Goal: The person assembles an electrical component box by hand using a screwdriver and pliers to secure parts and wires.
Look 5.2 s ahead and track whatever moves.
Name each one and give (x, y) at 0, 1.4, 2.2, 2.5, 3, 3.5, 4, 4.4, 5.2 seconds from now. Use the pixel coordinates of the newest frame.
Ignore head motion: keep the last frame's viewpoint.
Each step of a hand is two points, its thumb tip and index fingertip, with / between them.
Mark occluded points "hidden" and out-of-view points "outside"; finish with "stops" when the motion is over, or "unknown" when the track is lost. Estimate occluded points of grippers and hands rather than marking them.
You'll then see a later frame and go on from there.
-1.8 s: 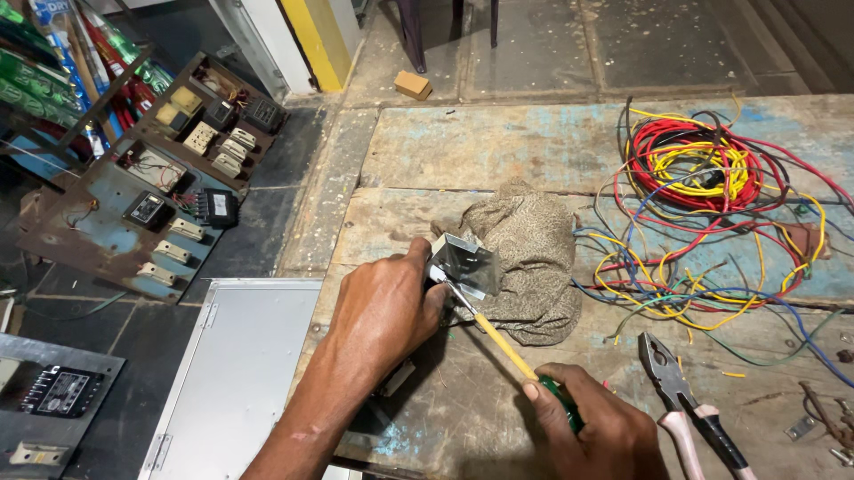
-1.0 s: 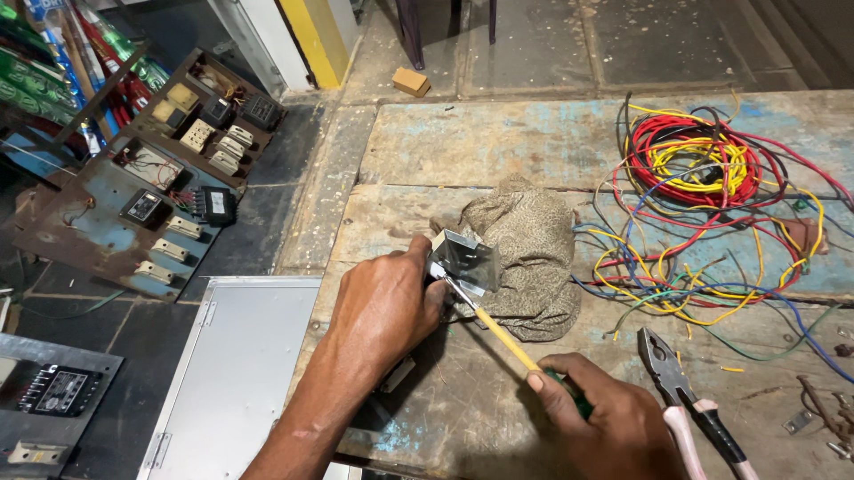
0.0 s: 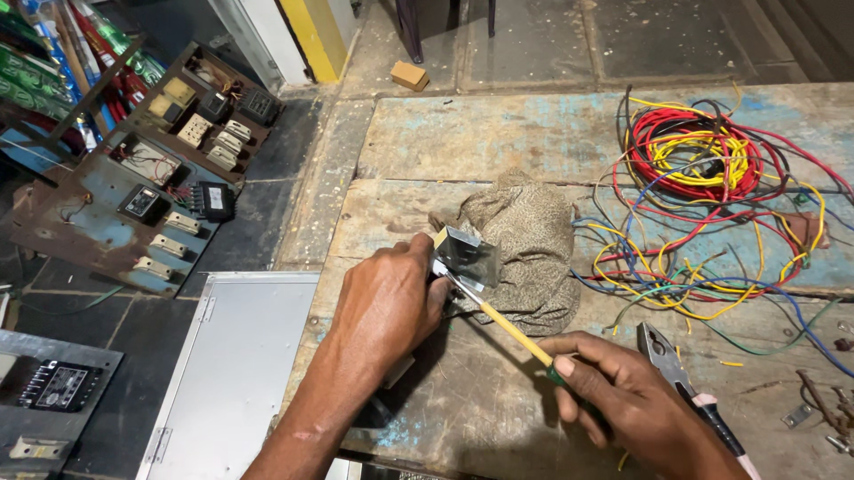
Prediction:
right hand: (557, 364)/(535, 353) (552, 382)/(549, 344) (557, 373)/(555, 341) (558, 374)/(566, 340) (561, 379)/(565, 345) (558, 375)/(555, 340) (558, 378)/(558, 340) (553, 378)/(557, 342) (562, 374)/(552, 343)

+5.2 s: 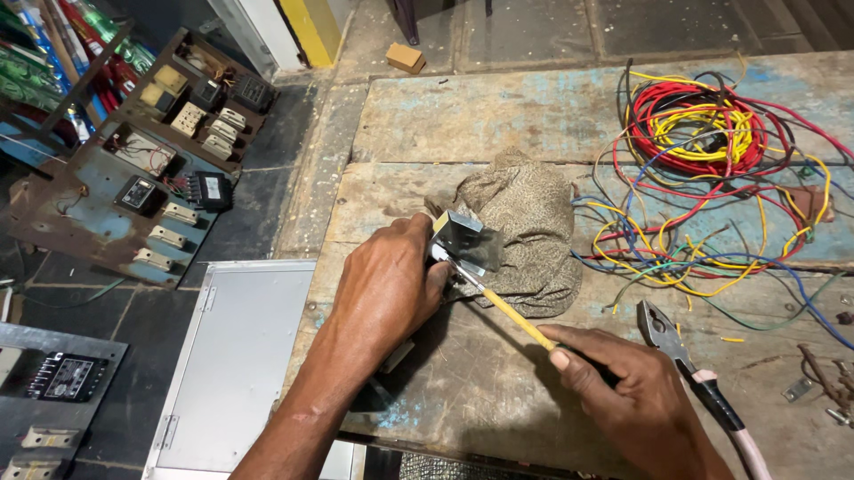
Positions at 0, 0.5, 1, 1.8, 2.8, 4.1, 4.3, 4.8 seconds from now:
right hand: (562, 360)/(551, 329) (561, 363)/(546, 331) (555, 363)/(543, 324) (559, 357)/(533, 337) (559, 354)/(538, 340) (554, 373)/(579, 327) (552, 367)/(569, 328) (566, 362)/(584, 321)

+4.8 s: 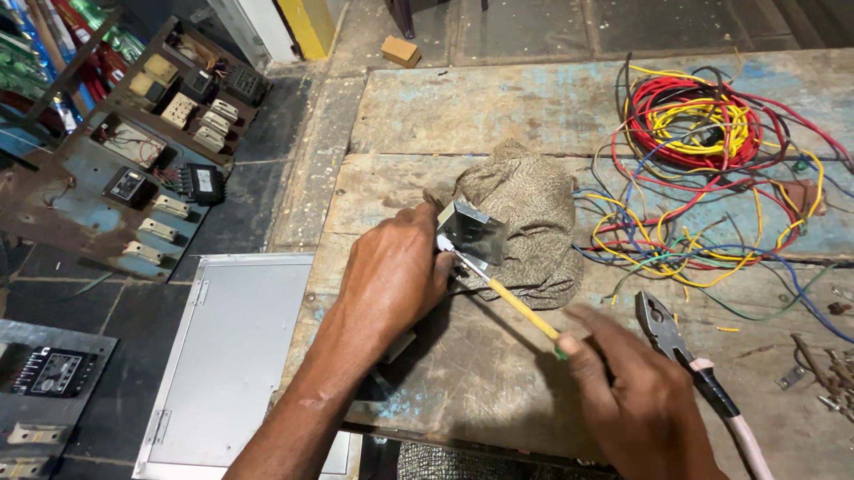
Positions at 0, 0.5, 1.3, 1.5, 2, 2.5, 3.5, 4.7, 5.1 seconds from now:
metal panel with two round black meters: (456, 253) (456, 255) (457, 255) (457, 254) (459, 256) (459, 256) (388, 286) (359, 297) (367, 326)
left hand: (445, 258)/(424, 220) (445, 261)/(424, 224) (445, 260)/(425, 224) (445, 259)/(425, 224) (450, 261)/(427, 224) (447, 262)/(425, 227) (411, 231)/(391, 223) (313, 251)/(320, 244) (308, 292)/(314, 287)
right hand: (566, 350)/(583, 310) (556, 355)/(576, 317) (556, 358)/(583, 318) (562, 348)/(579, 317) (562, 352)/(583, 310) (562, 354)/(574, 325) (442, 348)/(456, 340) (450, 304)/(460, 305) (431, 292)/(437, 284)

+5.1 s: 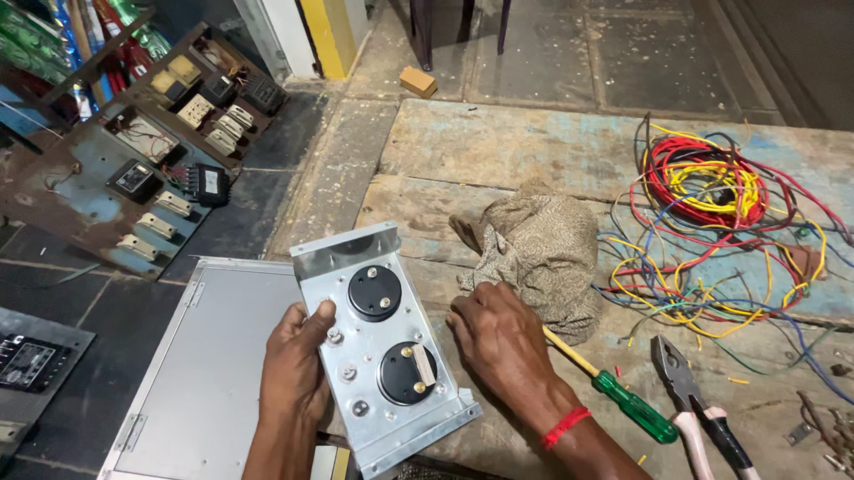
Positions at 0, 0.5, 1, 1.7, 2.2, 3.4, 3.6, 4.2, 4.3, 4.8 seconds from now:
metal panel with two round black meters: (382, 347) (382, 353) (444, 337) (483, 370) (470, 369) stops
thin bare copper wire: hidden hidden (594, 341) (520, 350) (497, 378) (502, 366) (499, 348) (468, 373) (479, 362) (482, 355)
left hand: (329, 305)/(333, 300) (327, 324)/(331, 311) (394, 326)/(386, 308) (448, 387)/(453, 360) (473, 383)/(492, 375) (453, 353)/(452, 364) (427, 350)/(432, 357) (443, 355)/(444, 364) (437, 350)/(437, 361) (433, 346)/(431, 355)
right hand: (454, 319)/(460, 312) (462, 315)/(463, 310) (555, 287)/(545, 285) (537, 351)/(525, 352) (511, 380)/(500, 378) (547, 382)/(543, 372) (605, 362)/(597, 351) (499, 385)/(487, 361) (539, 388)/(520, 362) (545, 378)/(552, 335)

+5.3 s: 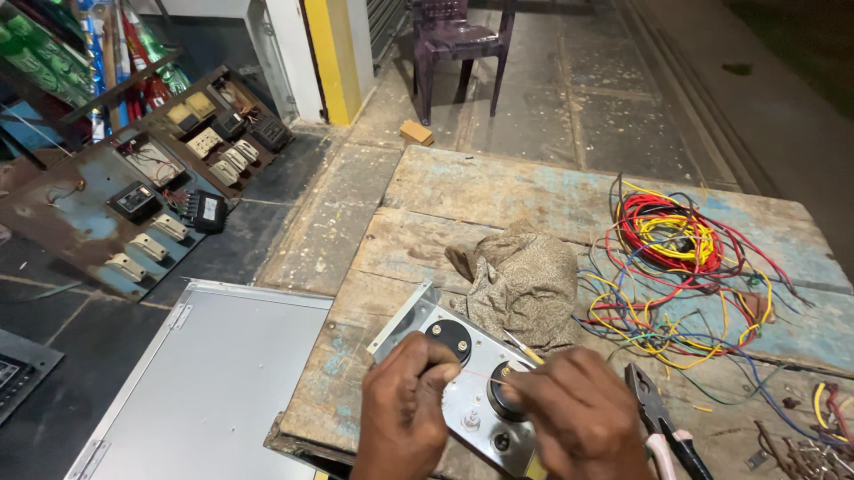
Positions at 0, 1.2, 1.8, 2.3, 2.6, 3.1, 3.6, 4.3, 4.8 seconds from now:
thin bare copper wire: (483, 376) (467, 403) (451, 396) (457, 397) (454, 400) (464, 413) stops
left hand: (448, 361)/(447, 372) (446, 397)/(449, 400) (422, 411)/(428, 400) (421, 408)/(428, 380) (432, 411)/(438, 390) (444, 423)/(447, 398) stops
right hand: (528, 405)/(517, 377) (495, 419)/(482, 401) (478, 409)/(481, 394) (487, 409)/(490, 395) (477, 411)/(482, 398) (487, 425)/(490, 409) (482, 426)/(486, 412) (475, 427)/(484, 414) (471, 427)/(480, 407)

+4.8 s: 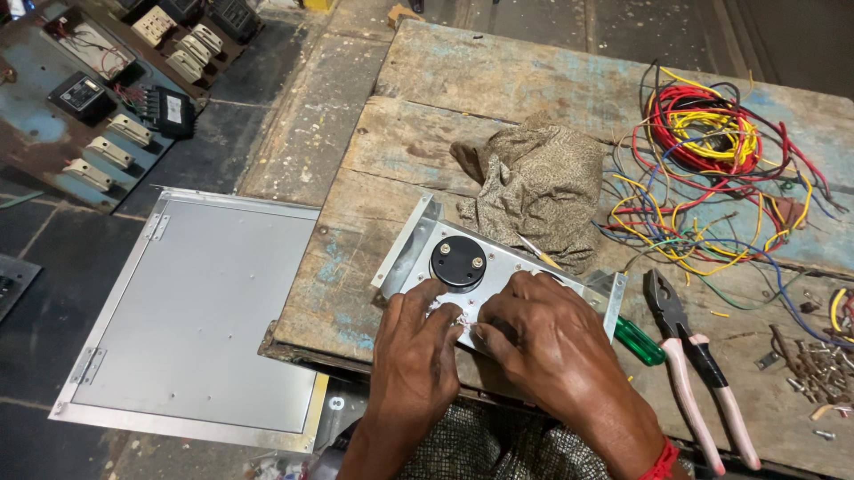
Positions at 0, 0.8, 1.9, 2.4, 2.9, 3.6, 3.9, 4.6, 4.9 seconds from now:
thin bare copper wire: (467, 323) (458, 320) (431, 305) (430, 303) (437, 303) (475, 322) (458, 320) (457, 319) (472, 318)
left hand: (448, 331)/(455, 310) (425, 327)/(440, 312) (419, 313)/(422, 290) (422, 316)/(425, 294) (417, 315)/(424, 290) (431, 328)/(448, 307) (418, 326)/(425, 291) (427, 325)/(440, 302) (441, 341)/(468, 311)
right hand: (483, 334)/(491, 315) (471, 334)/(478, 306) (449, 312)/(460, 304) (446, 309)/(457, 305) (455, 302)/(454, 298) (505, 342)/(510, 314) (492, 338)/(499, 325) (486, 333)/(493, 321) (490, 331)/(493, 318)

